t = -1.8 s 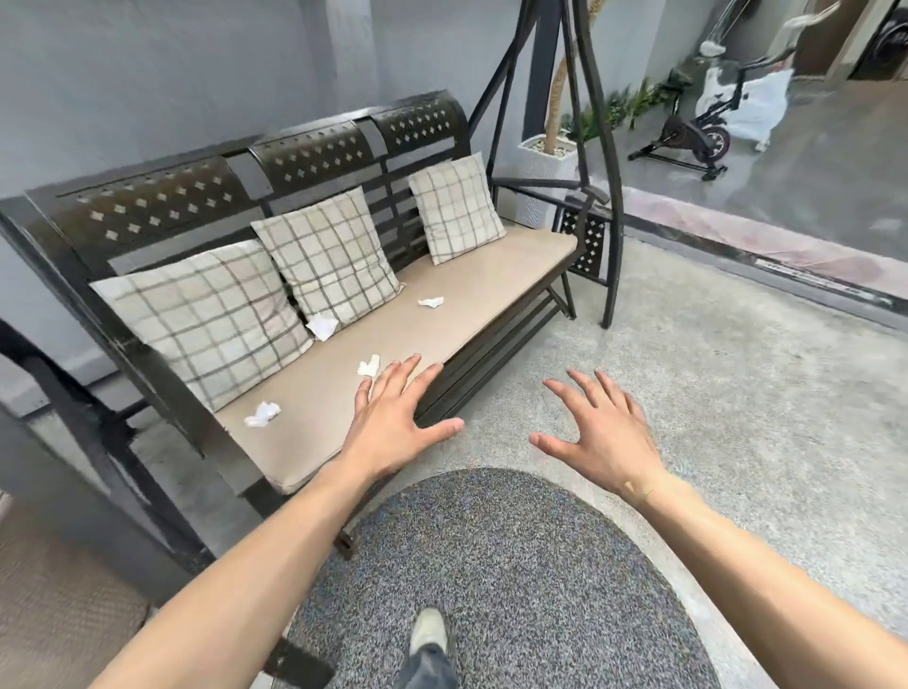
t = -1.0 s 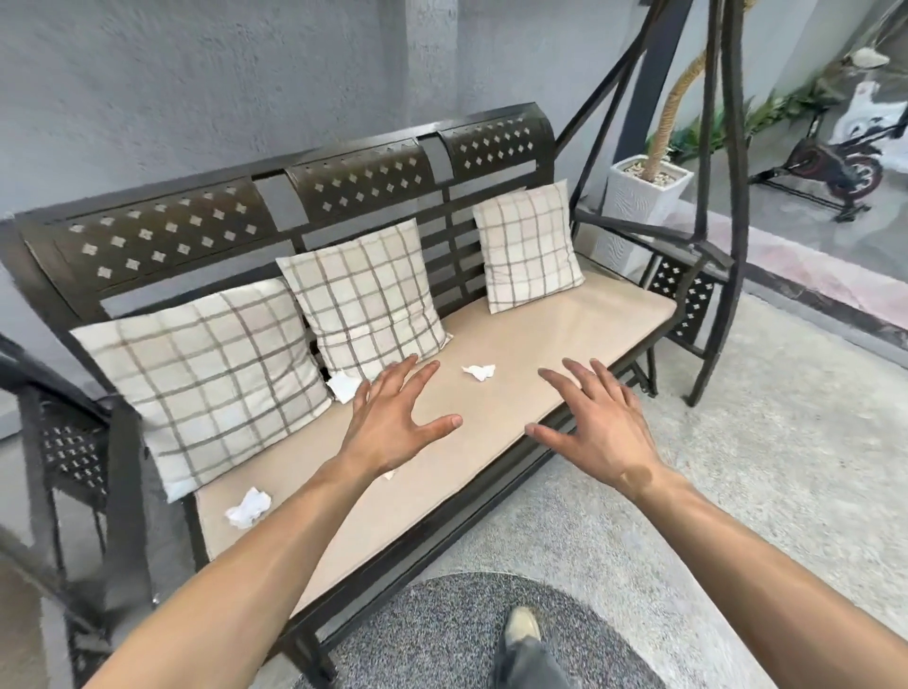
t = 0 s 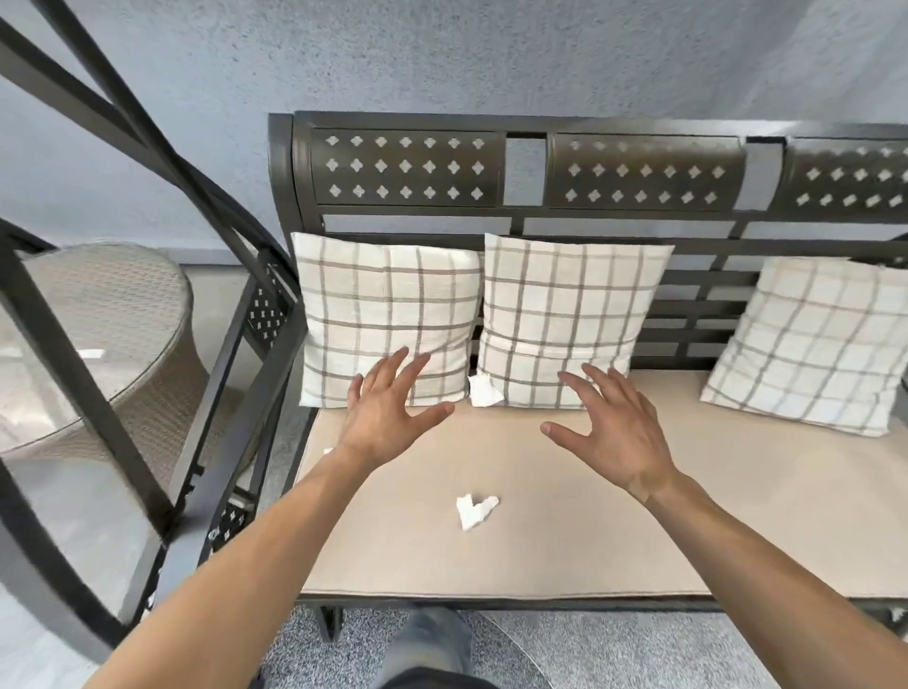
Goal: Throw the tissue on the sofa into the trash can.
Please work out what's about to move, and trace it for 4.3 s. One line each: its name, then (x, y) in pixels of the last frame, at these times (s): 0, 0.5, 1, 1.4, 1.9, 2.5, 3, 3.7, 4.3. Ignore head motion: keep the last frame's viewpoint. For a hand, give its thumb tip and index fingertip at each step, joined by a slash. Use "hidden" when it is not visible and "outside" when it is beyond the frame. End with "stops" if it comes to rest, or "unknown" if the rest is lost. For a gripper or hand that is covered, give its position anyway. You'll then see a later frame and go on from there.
crumpled white tissue: (328, 450) (328, 450) (328, 450) (344, 457) (385, 459) hidden hidden hidden hidden
crumpled white tissue: hidden hidden hidden (636, 461) (581, 462) (497, 430) hidden hidden hidden
crumpled white tissue: (475, 510) (475, 510) (475, 510) (475, 510) (475, 510) (481, 517) (471, 519) (441, 453) (400, 391)
crumpled white tissue: (485, 389) (485, 389) (485, 389) (485, 389) (485, 389) (485, 389) (479, 391) (483, 410) (471, 337)
left hand: (448, 403)/(425, 354) (433, 406)/(414, 374) (386, 467)/(360, 450) (372, 466)/(353, 450) (390, 462)/(392, 456) (466, 512)/(491, 494) (464, 510)/(473, 509) (444, 453)/(444, 454) (400, 395)/(396, 386)
right hand: (547, 423)/(565, 372) (544, 413)/(561, 380) (584, 462)/(601, 441) (606, 476)/(620, 465) (583, 468)/(576, 464) (512, 435)/(482, 400) (498, 397)/(482, 390) (485, 416)/(478, 414) (480, 354)/(464, 349)

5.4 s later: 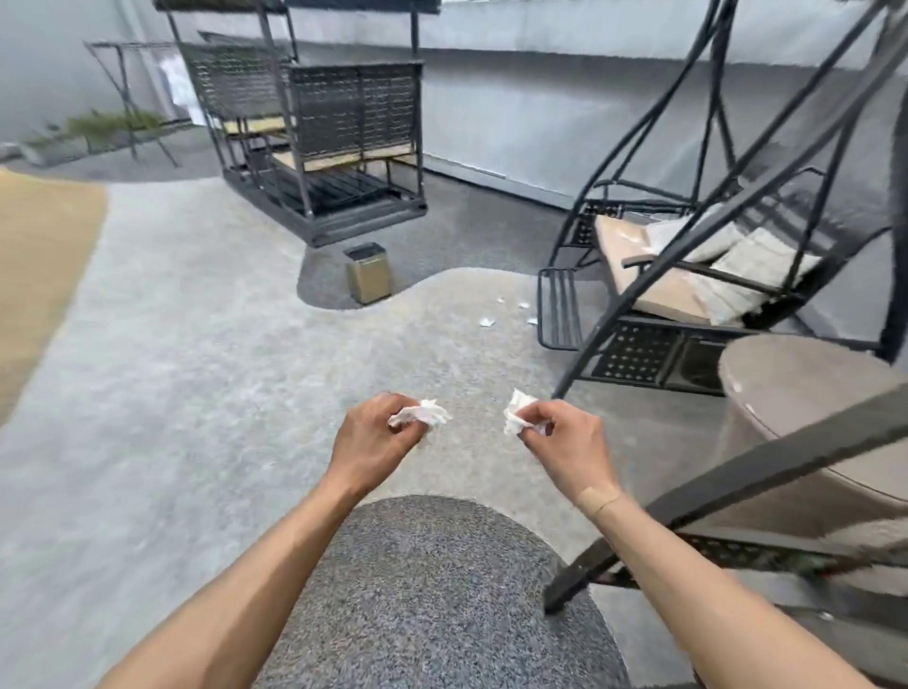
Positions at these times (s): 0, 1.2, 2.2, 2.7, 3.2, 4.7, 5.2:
crumpled white tissue: (421, 415) (335, 270) (302, 205) (310, 183) (306, 165) (342, 160) (352, 211)
crumpled white tissue: (519, 413) (381, 248) (329, 193) (331, 173) (327, 157) (353, 155) (366, 204)
left hand: (421, 423)/(419, 410) (335, 262)/(332, 258) (298, 197)/(298, 196) (308, 173)/(307, 172) (303, 157)/(303, 156) (340, 151)/(339, 152) (349, 202)/(349, 203)
right hand: (524, 434)/(516, 422) (379, 254)/(380, 252) (328, 199)/(327, 196) (330, 176)/(329, 173) (329, 163)/(325, 158) (353, 157)/(352, 156) (367, 205)/(367, 204)

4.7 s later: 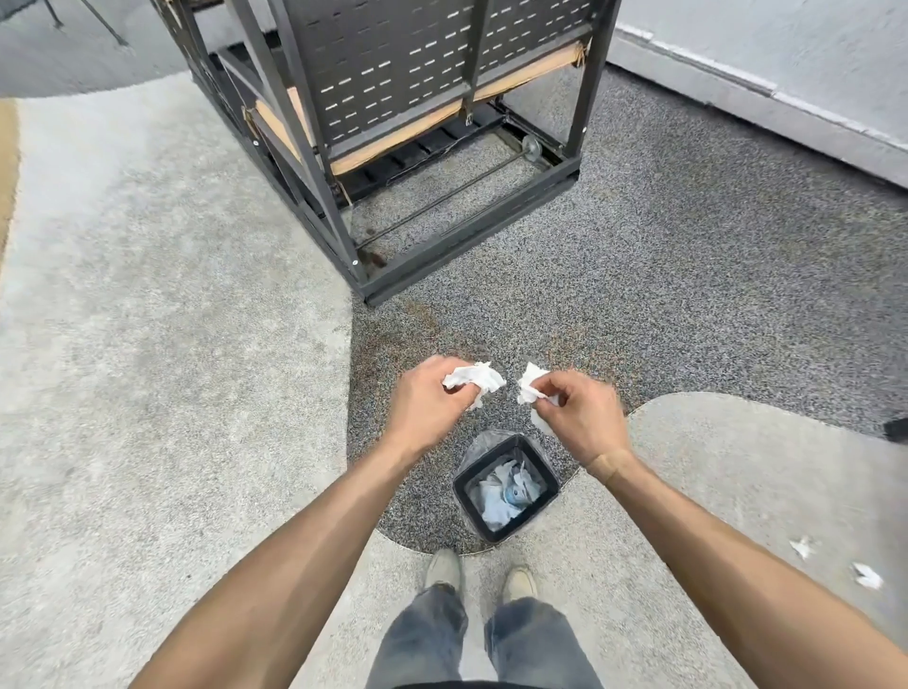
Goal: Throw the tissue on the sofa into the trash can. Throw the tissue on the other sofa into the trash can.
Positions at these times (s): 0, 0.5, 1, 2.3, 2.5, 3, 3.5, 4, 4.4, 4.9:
crumpled white tissue: (475, 378) (486, 442) (487, 485) hidden hidden hidden hidden hidden hidden hidden
crumpled white tissue: (533, 384) (535, 446) (520, 478) hidden hidden hidden hidden hidden hidden hidden
left hand: (476, 384)/(472, 366) (483, 443)/(480, 429) (485, 488)/(480, 483) (643, 444)/(650, 370) (735, 487)/(763, 405) outside outside outside outside outside
right hand: (535, 400)/(529, 390) (541, 453)/(538, 441) (524, 485)/(521, 476) (757, 505)/(816, 465) (901, 603)/outside outside unknown

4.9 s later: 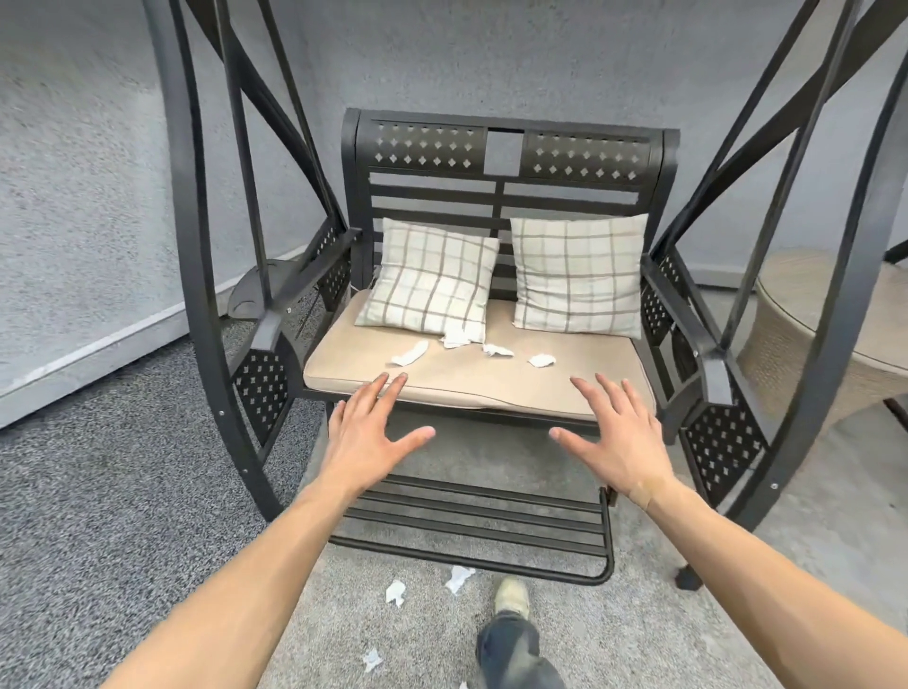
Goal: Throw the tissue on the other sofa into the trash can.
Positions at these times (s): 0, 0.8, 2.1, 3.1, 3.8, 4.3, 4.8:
crumpled white tissue: (410, 354) (410, 354) (420, 345) (458, 351) (435, 346) (414, 285) (336, 311)
crumpled white tissue: (542, 361) (542, 361) (540, 356) (496, 358) (483, 327) (480, 246) (392, 238)
crumpled white tissue: (460, 335) (460, 335) (460, 335) (463, 341) (447, 328) (418, 260) (328, 264)
crumpled white tissue: (498, 351) (498, 351) (498, 351) (490, 348) (476, 322) (469, 248) (366, 241)
left hand: (430, 429)/(402, 373) (462, 301)/(440, 276) (414, 359)/(422, 347) (454, 350)/(458, 350) (442, 328)/(445, 326) (417, 267)/(417, 259) (330, 273)/(325, 268)
right hand: (555, 428)/(578, 377) (557, 315)/(571, 290) (537, 364)/(540, 357) (499, 357)/(493, 347) (488, 327)/(484, 326) (476, 249)/(472, 244) (388, 243)/(379, 240)

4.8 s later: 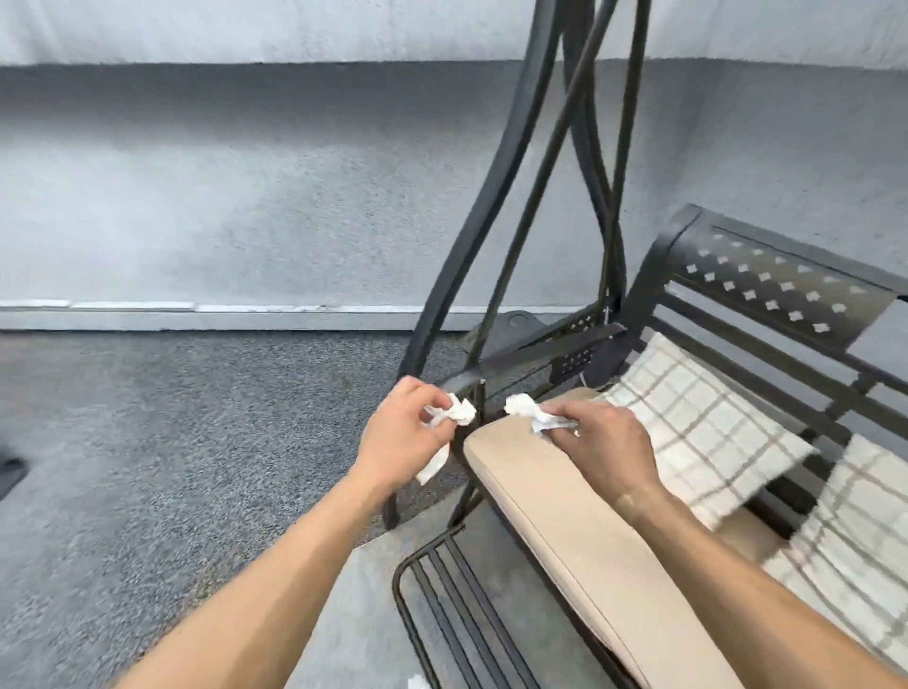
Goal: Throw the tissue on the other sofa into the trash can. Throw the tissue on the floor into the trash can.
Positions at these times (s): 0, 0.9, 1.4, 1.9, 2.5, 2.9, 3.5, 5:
crumpled white tissue: (433, 465) outside hidden hidden hidden outside hidden hidden
crumpled white tissue: (553, 423) outside hidden hidden outside outside outside hidden
crumpled white tissue: (457, 412) outside hidden hidden hidden outside outside hidden
crumpled white tissue: (522, 406) outside hidden hidden hidden outside outside hidden
left hand: (453, 422)/(451, 414) outside unknown
right hand: (546, 425)/(540, 414) outside unknown

